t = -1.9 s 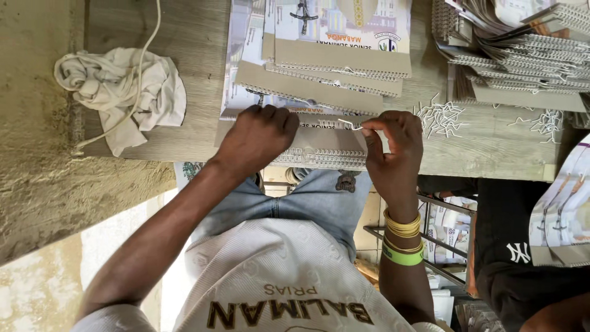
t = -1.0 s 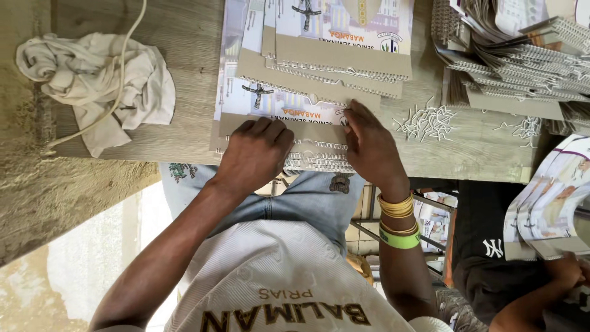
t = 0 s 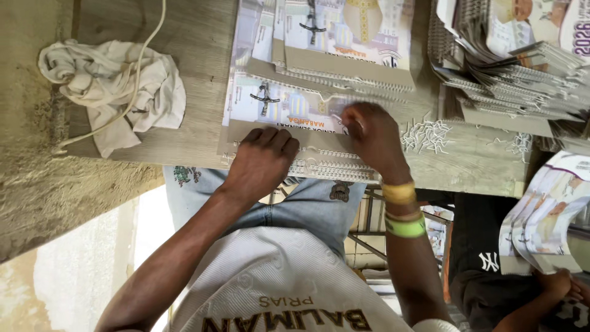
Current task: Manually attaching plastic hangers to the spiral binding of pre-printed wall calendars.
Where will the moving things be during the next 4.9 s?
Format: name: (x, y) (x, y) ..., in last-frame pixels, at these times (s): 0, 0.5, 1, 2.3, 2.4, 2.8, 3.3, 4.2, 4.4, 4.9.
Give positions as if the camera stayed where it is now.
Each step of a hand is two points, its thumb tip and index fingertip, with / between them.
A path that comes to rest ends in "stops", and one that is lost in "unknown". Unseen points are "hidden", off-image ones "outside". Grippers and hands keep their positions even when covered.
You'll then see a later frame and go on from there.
white plastic hanger: hidden (315, 148) (318, 146) (308, 146) (310, 146) (335, 155) (336, 152) (323, 150) (320, 149) (321, 136)
spiral-bound wall calendar: (300, 124) (299, 125) (297, 124) (305, 127) (307, 127) (314, 128) (314, 125) (307, 120) (320, 130) (314, 134)
left hand: (288, 145)/(285, 151) (286, 146)/(285, 154) (287, 141)/(285, 147) (294, 136)/(291, 143) (296, 136)/(293, 143) (328, 151)/(327, 158) (329, 139)/(328, 148) (350, 154)/(333, 151) (293, 143)/(298, 141) (295, 144)/(307, 143)
right hand: (345, 120)/(343, 123) (330, 150)/(328, 150) (337, 147)/(330, 150) (317, 157)/(322, 150) (327, 154)/(336, 144) (340, 151)/(340, 152) (341, 146)/(341, 149) (333, 144)/(339, 150) (343, 147)/(347, 149) (448, 157)/(452, 151)

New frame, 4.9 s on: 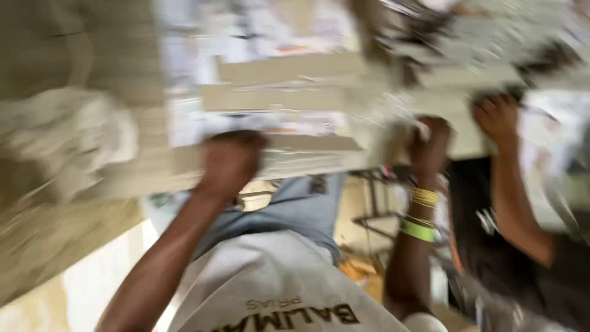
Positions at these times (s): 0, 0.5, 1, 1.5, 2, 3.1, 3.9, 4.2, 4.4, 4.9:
white plastic hanger: (278, 135) (277, 121) stops
white plastic hanger: hidden hidden (285, 148) (295, 143) (276, 155) (273, 153) (279, 152) (270, 154) (271, 151) (254, 145)
spiral-bound wall calendar: (269, 134) (272, 108) stops
spiral-bound wall calendar: hidden (270, 148) (260, 147) (262, 142) (255, 141) (250, 140) (250, 141) (248, 141) (246, 140) (249, 136)
left hand: (250, 148)/(263, 145) (254, 131)/(261, 119) (245, 173)/(246, 159) (245, 168)/(247, 165) (240, 156)/(240, 164) (238, 155)/(239, 162) (236, 153)/(236, 161) (236, 152)/(235, 159) (235, 151)/(234, 158) (230, 146)/(236, 153)
right hand: (417, 126)/(418, 120) (424, 127)/(421, 135) (310, 143)/(293, 139) (316, 141)/(310, 141) (296, 146)/(293, 149) (290, 152)/(285, 156) (295, 152)/(292, 153) (285, 154)/(282, 152) (288, 151)/(284, 154) (258, 160)/(268, 139)

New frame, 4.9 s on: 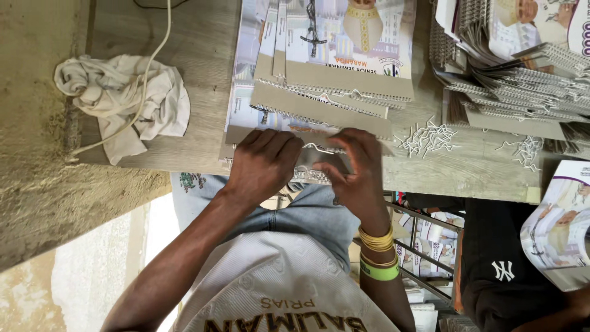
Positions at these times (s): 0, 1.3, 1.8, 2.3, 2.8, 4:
white plastic hanger: (313, 146) (350, 155) (343, 155) (339, 160) (339, 159) (339, 144)
spiral-bound wall calendar: (322, 111) (322, 111) (322, 111) (322, 111) (322, 111) (337, 106)
spiral-bound wall calendar: (309, 136) (320, 135) (321, 138) (321, 140) (322, 142) (326, 130)
left hand: (291, 142)/(294, 150) (319, 151)/(330, 155) (320, 158)/(322, 159) (314, 163)/(321, 162) (327, 151)/(323, 155) (316, 131)/(333, 117)
right hand: (314, 161)/(329, 143) (340, 151)/(343, 154) (339, 152)/(337, 153) (342, 154)/(336, 161) (343, 152)/(339, 161) (430, 159)/(433, 163)

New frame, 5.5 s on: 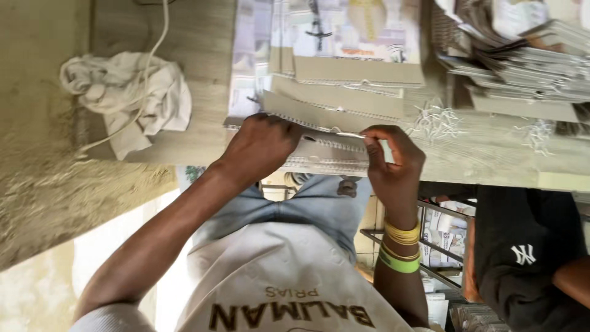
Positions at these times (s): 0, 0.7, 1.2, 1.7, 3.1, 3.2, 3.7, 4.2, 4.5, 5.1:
white plastic hanger: (351, 135) (319, 154) (330, 166) (325, 168) (328, 155) (327, 152) (326, 153) (321, 147) (325, 150) (317, 147)
spiral-bound wall calendar: (313, 144) (307, 148) (309, 158) (306, 159) (307, 144) (309, 143) (309, 142) (308, 145) (308, 145) (313, 156)
left hand: (284, 132)/(285, 140) (284, 154)/(282, 153) (286, 167)/(292, 169) (292, 164)/(294, 165) (307, 152)/(309, 159) (310, 149)/(312, 154) (305, 151)/(314, 154) (306, 157)/(311, 158) (309, 150)/(312, 153) (281, 158)/(300, 166)
right hand: (369, 134)/(362, 134) (339, 151)/(334, 151) (352, 161)/(349, 164) (340, 170)/(339, 173) (328, 151)/(327, 152) (328, 147)/(327, 149) (327, 149)/(328, 150) (330, 148)/(325, 154) (329, 150)/(326, 146) (443, 150)/(450, 140)

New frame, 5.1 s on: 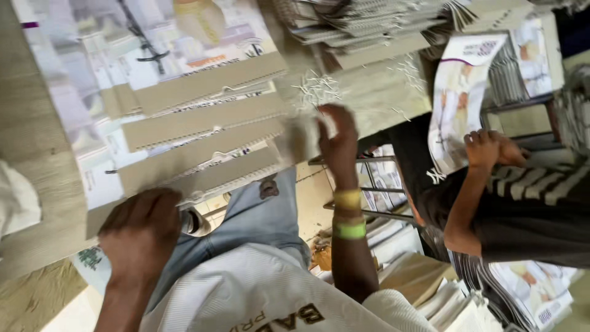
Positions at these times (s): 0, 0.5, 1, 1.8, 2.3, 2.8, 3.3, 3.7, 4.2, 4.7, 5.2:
white plastic hanger: hidden hidden hidden (206, 176) (202, 177) (198, 172) (178, 180) (175, 177) (191, 173) (196, 168) (193, 166)
spiral-bound wall calendar: (203, 151) (201, 122) (207, 129) (207, 116) stops
spiral-bound wall calendar: (194, 182) (177, 134) (185, 153) (176, 164) (172, 166) (168, 164) (172, 162) (160, 148) (163, 144) (160, 143) (175, 146)
spiral-bound wall calendar: hidden (204, 166) (202, 176) (185, 182) (181, 184) (178, 184) (180, 183) (167, 172) (165, 168) (167, 167) (167, 173)
left hand: (156, 201)/(181, 199) (141, 134)/(145, 142) (179, 197)/(176, 179) (167, 186)/(174, 192) (168, 184)/(172, 189) (169, 181)/(169, 184) (167, 177)/(170, 177) (158, 168)/(163, 162) (179, 169)/(182, 174) (189, 164)/(185, 171) (218, 195)/(211, 191)
right hand: (318, 118)/(319, 107) (343, 103)/(341, 102) (357, 89)/(355, 87) (228, 160)/(221, 163) (229, 165)/(220, 169) (223, 165)/(217, 168) (200, 177)/(193, 179) (198, 174)/(201, 166) (196, 165)/(191, 166) (198, 163)/(193, 160) (206, 161)/(207, 155)

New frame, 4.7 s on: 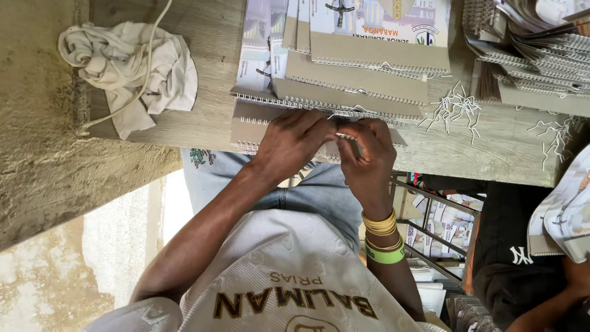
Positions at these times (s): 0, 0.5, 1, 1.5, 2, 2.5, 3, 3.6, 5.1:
white plastic hanger: (339, 136) (337, 133) (342, 115) (347, 97) hidden hidden hidden hidden hidden
white plastic hanger: hidden hidden hidden (366, 144) (343, 134) (324, 147) (317, 140) (334, 142) (333, 138)
spiral-bound wall calendar: (323, 100) (334, 109) (341, 107) (332, 90) (322, 109) (317, 122) (317, 113) (318, 106) (317, 105)
spiral-bound wall calendar: (318, 123) (317, 129) (332, 120) (331, 97) (322, 119) (316, 133) (317, 121) (317, 113) (317, 113)
spiral-bound wall calendar: hidden hidden (350, 150) (338, 137) (321, 140) (313, 146) (312, 137) (312, 130) (314, 127)
left hand: (337, 129)/(326, 133) (347, 170)/(340, 162) (341, 138)/(345, 133) (319, 131)/(336, 122) (296, 138)/(306, 133) (303, 143)/(303, 141) (298, 131)/(294, 135) (328, 143)/(325, 147) (340, 140)/(338, 130)
right hand: (339, 132)/(339, 128) (346, 134)/(353, 129) (478, 148)/(473, 144) (385, 156)/(382, 147) (367, 142)/(360, 139) (347, 151)/(338, 152) (340, 146)/(329, 149) (333, 142)/(332, 143) (336, 135)/(337, 137)

